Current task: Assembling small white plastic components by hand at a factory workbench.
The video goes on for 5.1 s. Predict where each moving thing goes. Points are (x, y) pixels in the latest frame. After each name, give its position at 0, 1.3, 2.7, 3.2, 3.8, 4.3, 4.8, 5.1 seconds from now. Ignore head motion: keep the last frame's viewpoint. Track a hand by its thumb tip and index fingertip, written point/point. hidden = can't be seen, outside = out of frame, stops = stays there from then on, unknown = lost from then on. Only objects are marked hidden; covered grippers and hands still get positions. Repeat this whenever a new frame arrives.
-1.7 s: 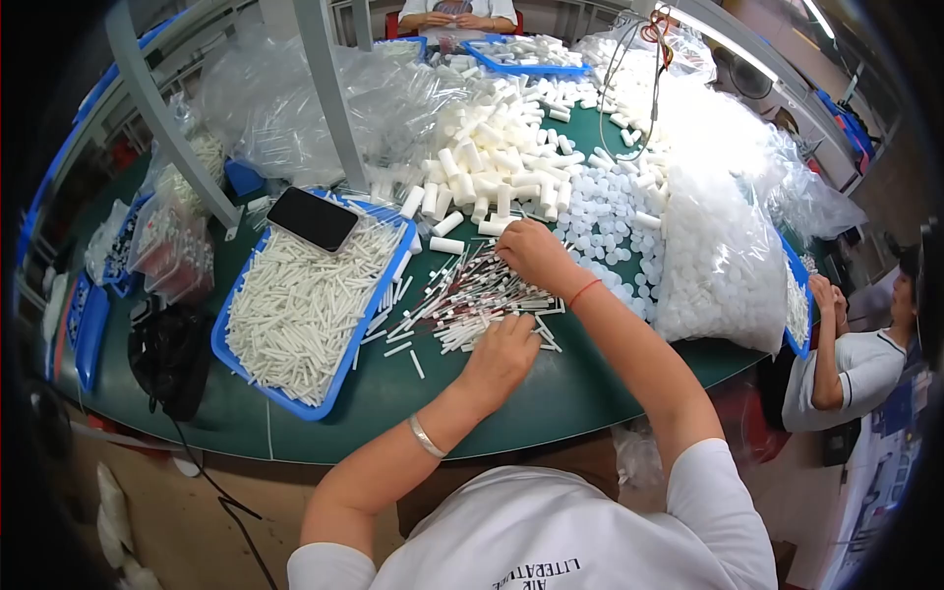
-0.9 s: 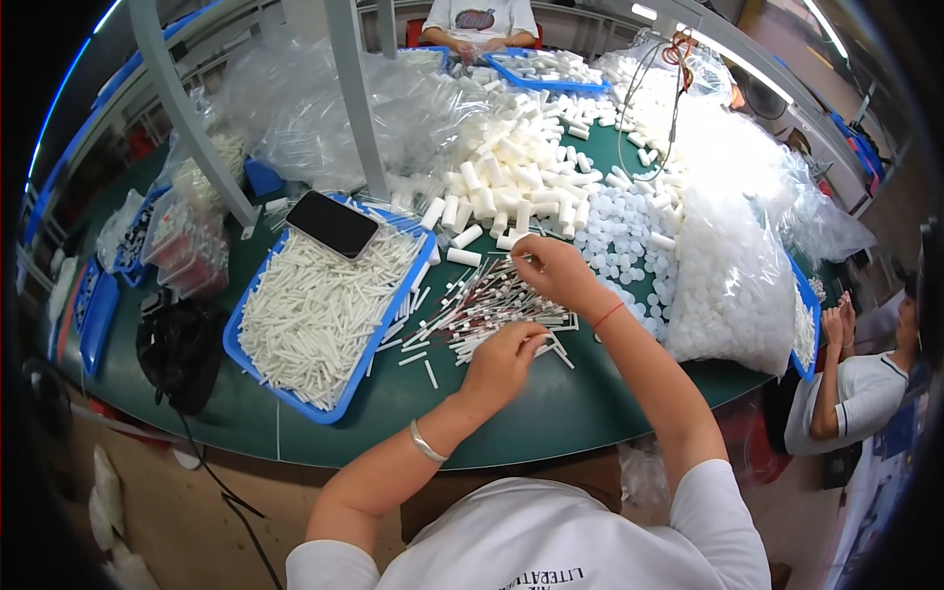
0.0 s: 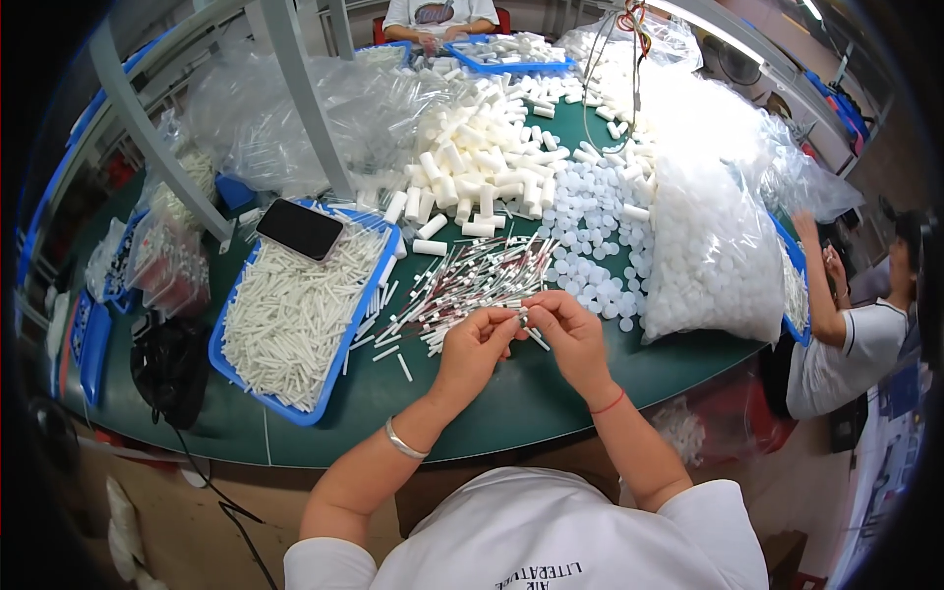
white foam cylinder: (432, 227) (432, 227) (432, 227) (432, 227) (465, 274) (499, 323) (505, 344) (510, 336)
translucent round cap: hidden (569, 318) (575, 351) (570, 339) (582, 303) (517, 311) hidden hidden
small wired metal part: (525, 314) (593, 328) (588, 352) hidden hidden hidden hidden hidden
left hand: (514, 323)/(519, 316) (562, 321)/(572, 309) (569, 351)/(573, 342) (563, 346)/(566, 327) (437, 249)/(434, 246) (513, 323)/(503, 307) (508, 329)/(518, 330) (506, 334)/(501, 314)
right hand: (538, 309)/(530, 305) (603, 341)/(603, 327) (601, 357)/(599, 349) (580, 340)/(580, 343) (591, 300)/(590, 305) (521, 323)/(527, 309) (527, 332)/(527, 322) (535, 333)/(522, 315)

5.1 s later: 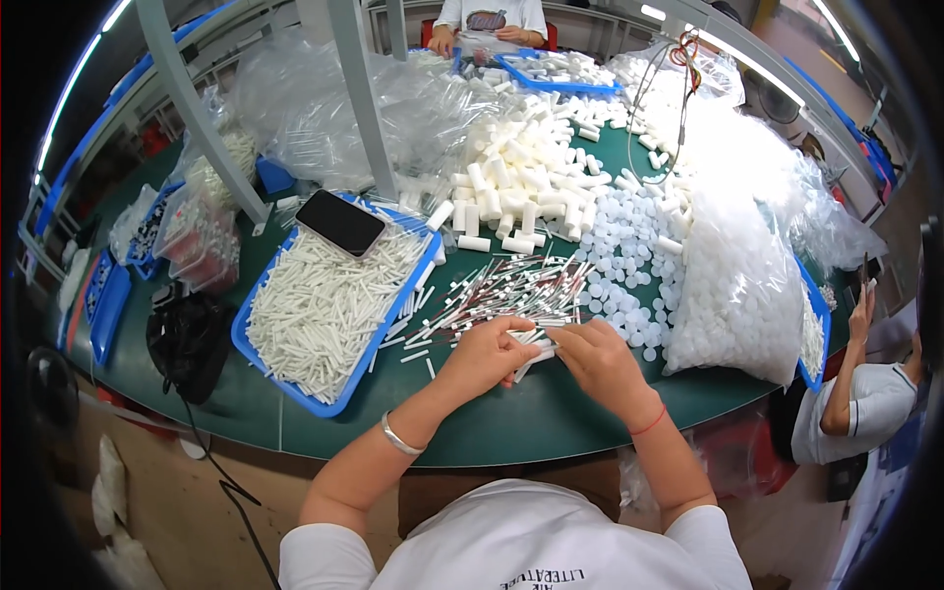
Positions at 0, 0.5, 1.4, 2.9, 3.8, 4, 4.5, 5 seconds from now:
white foam cylinder: (540, 354) (538, 336) (571, 333) (550, 387) (600, 452) (659, 476) hidden hidden
left hand: (535, 351)/(532, 331) (455, 250)/(453, 240) (536, 345)/(543, 321) (547, 358)/(549, 385) (598, 407)/(612, 447) (603, 430)/(591, 428) (513, 355)/(519, 355) (530, 357)/(530, 355)
right hand: (564, 354)/(554, 335) (541, 349)/(543, 328) (572, 344)/(566, 323) (558, 370)/(524, 352) (591, 472)/(607, 421) (638, 494)/(661, 457) (643, 493)/(647, 484) (554, 309)/(555, 308)

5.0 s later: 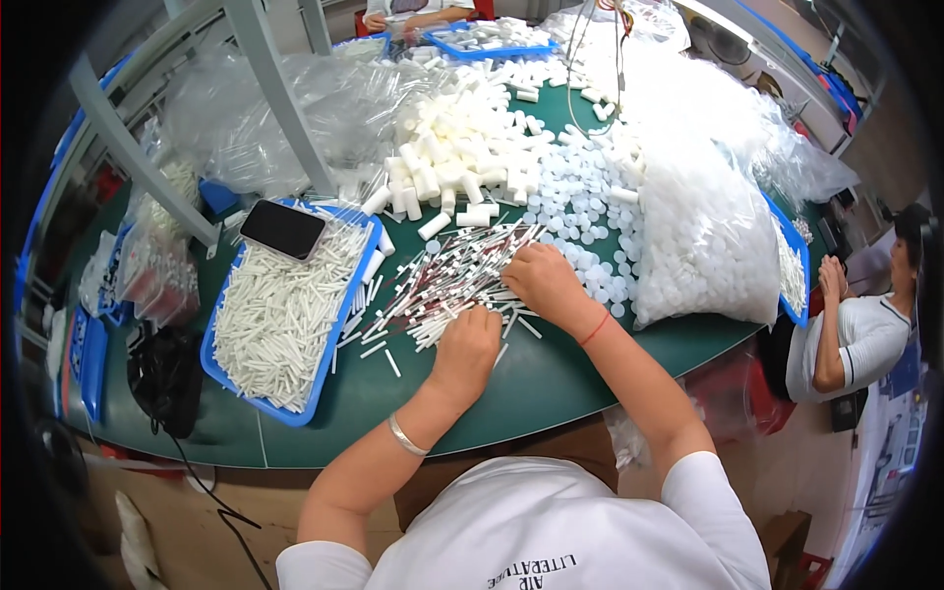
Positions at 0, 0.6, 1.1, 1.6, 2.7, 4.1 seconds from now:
translucent round cap: hidden hidden hidden hidden (545, 311) (537, 334)
small wired metal part: hidden (534, 278) (539, 298) (556, 327) (574, 318) (565, 337)
thin white sleeve: hidden (510, 311) (517, 320) (549, 332) hidden hidden
left hand: (492, 330)/(491, 329) (506, 317)/(508, 307) (513, 330)/(518, 320) (543, 338)/(542, 331) (551, 321)/(551, 301) (535, 334)/(539, 325)
right hand: (509, 278)/(511, 276) (545, 274)/(540, 268) (551, 296)/(549, 287) (560, 334)/(562, 328) (583, 326)/(581, 315) (579, 339)/(576, 333)

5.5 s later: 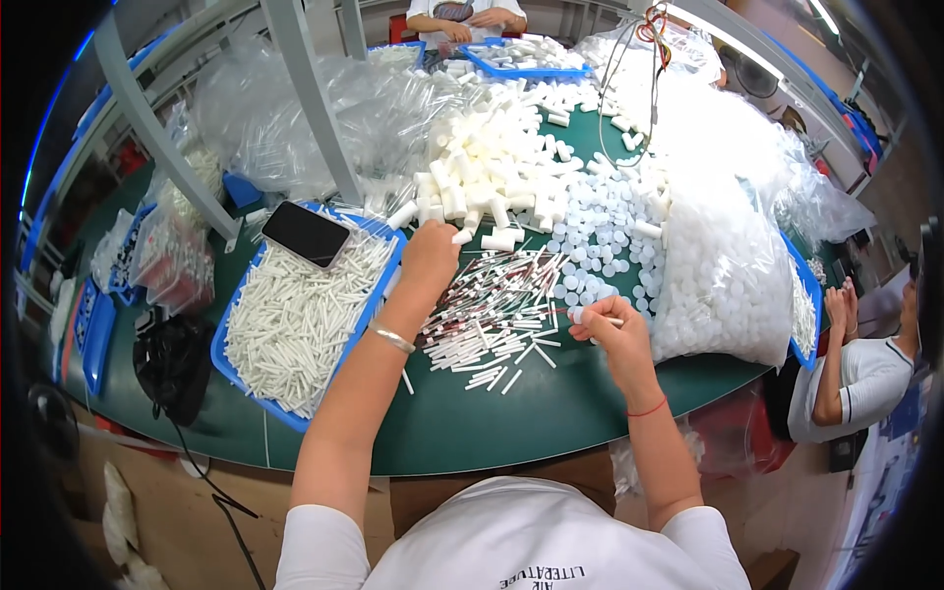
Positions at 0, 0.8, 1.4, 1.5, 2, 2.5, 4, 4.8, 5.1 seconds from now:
white foam cylinder: (462, 236) (516, 351) (510, 358) (500, 349) (506, 339) (524, 332) hidden (524, 406) (530, 395)
small wired metal part: (611, 320) (540, 334) hidden hidden hidden hidden hidden hidden hidden
left hand: (456, 247)/(452, 240) (526, 354)/(522, 331) (506, 359)/(512, 341) (506, 358)/(505, 334) (383, 225)/(376, 217) (427, 232)/(413, 199) (534, 364)/(544, 392) (524, 369)/(537, 402) (522, 355)/(542, 396)
right hand: (583, 316)/(587, 319) (534, 343)/(539, 331) (546, 353)/(535, 342) (540, 357)/(521, 339) (510, 352)/(509, 327) (522, 347)/(526, 324) (539, 385)/(517, 364) (542, 380)/(506, 358) (553, 382)/(540, 351)

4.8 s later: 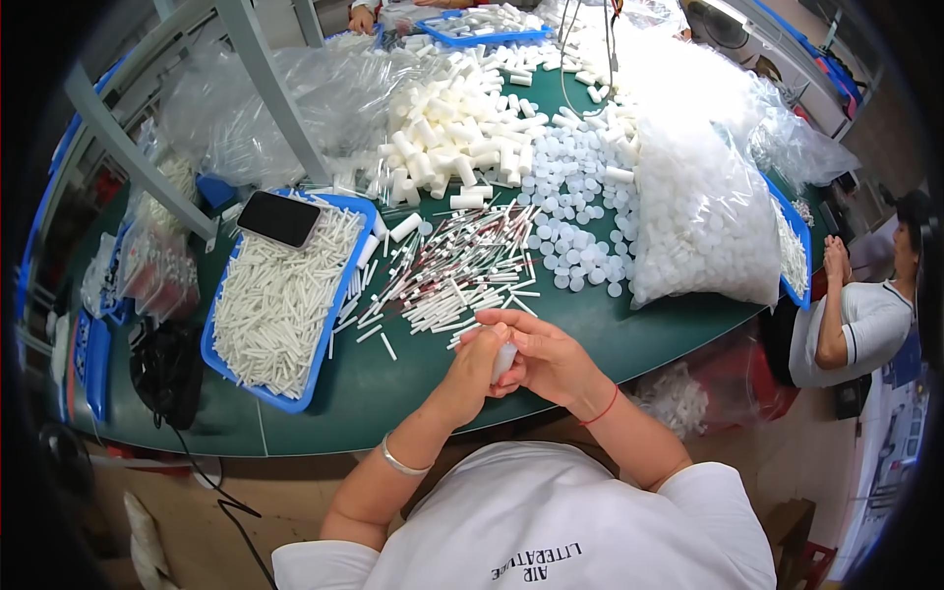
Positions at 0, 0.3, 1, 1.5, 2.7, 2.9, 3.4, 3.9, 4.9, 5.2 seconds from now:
translucent round cap: hidden hidden hidden hidden hidden hidden hidden (538, 284) (544, 302) (550, 314)
small wired metal part: hidden hidden hidden hidden (511, 305) (524, 312) (590, 281) (569, 292) (568, 305) (559, 317)
thin white sleeve: hidden hidden hidden hidden (504, 310) (518, 316) (558, 311) (599, 305) (601, 317) hidden
left hand: (499, 323)/(518, 356) (497, 310)/(523, 351) (490, 330)/(485, 319) (491, 323)/(488, 316) (502, 315)/(504, 308) (513, 318)/(511, 310) (544, 271)/(548, 257) (544, 298)/(545, 273) (545, 311)/(546, 289) (543, 313)/(547, 306)
right hand: (517, 331)/(480, 314) (531, 334)/(515, 304) (627, 452)/(640, 431) (569, 326)/(564, 317) (523, 305)/(521, 298) (532, 312)/(531, 307) (601, 286)/(595, 285) (581, 300)/(583, 292) (583, 311)/(583, 302) (566, 315)/(566, 310)

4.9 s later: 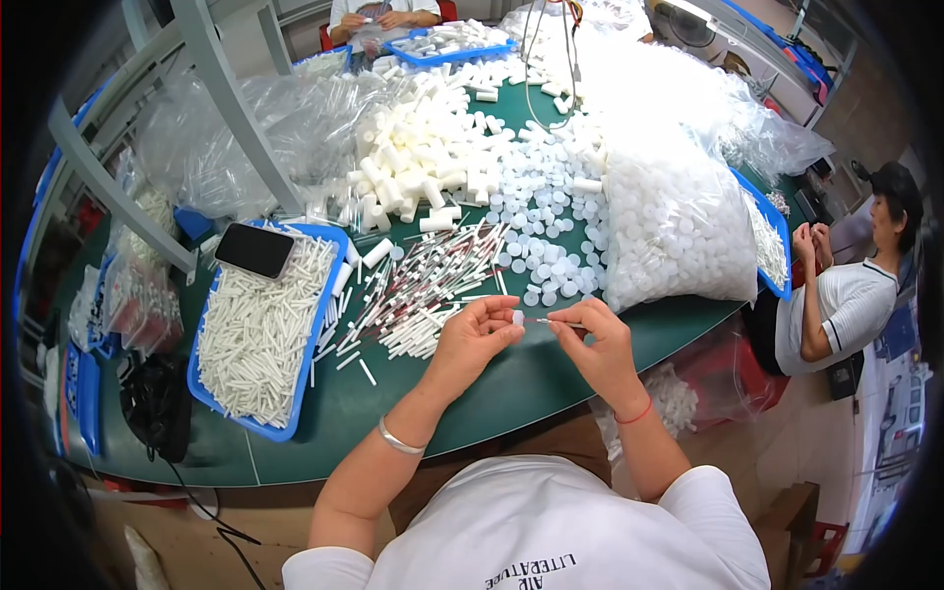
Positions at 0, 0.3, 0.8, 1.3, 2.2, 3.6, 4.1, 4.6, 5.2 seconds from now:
white foam cylinder: (378, 252) (378, 252) (378, 252) (391, 244) (464, 343) (494, 285) (481, 349) (499, 344) (485, 363)
translucent round cap: (518, 319) (524, 330) (525, 305) (537, 293) hidden hidden hidden hidden hidden
left hand: (519, 328)/(519, 306) (518, 329)/(522, 322) (501, 292)/(495, 273) (393, 250)/(385, 243) (464, 329)/(479, 325) (452, 311)/(458, 278) (510, 349)/(492, 339) (485, 331)/(499, 354) (472, 334)/(494, 372)
right hand: (557, 324)/(556, 316) (540, 330)/(539, 325) (535, 301)/(532, 308) (546, 284)/(546, 286) (489, 326)/(488, 313) (502, 298)/(501, 275) (492, 359)/(483, 328) (496, 351)/(486, 329) (490, 347)/(454, 332)

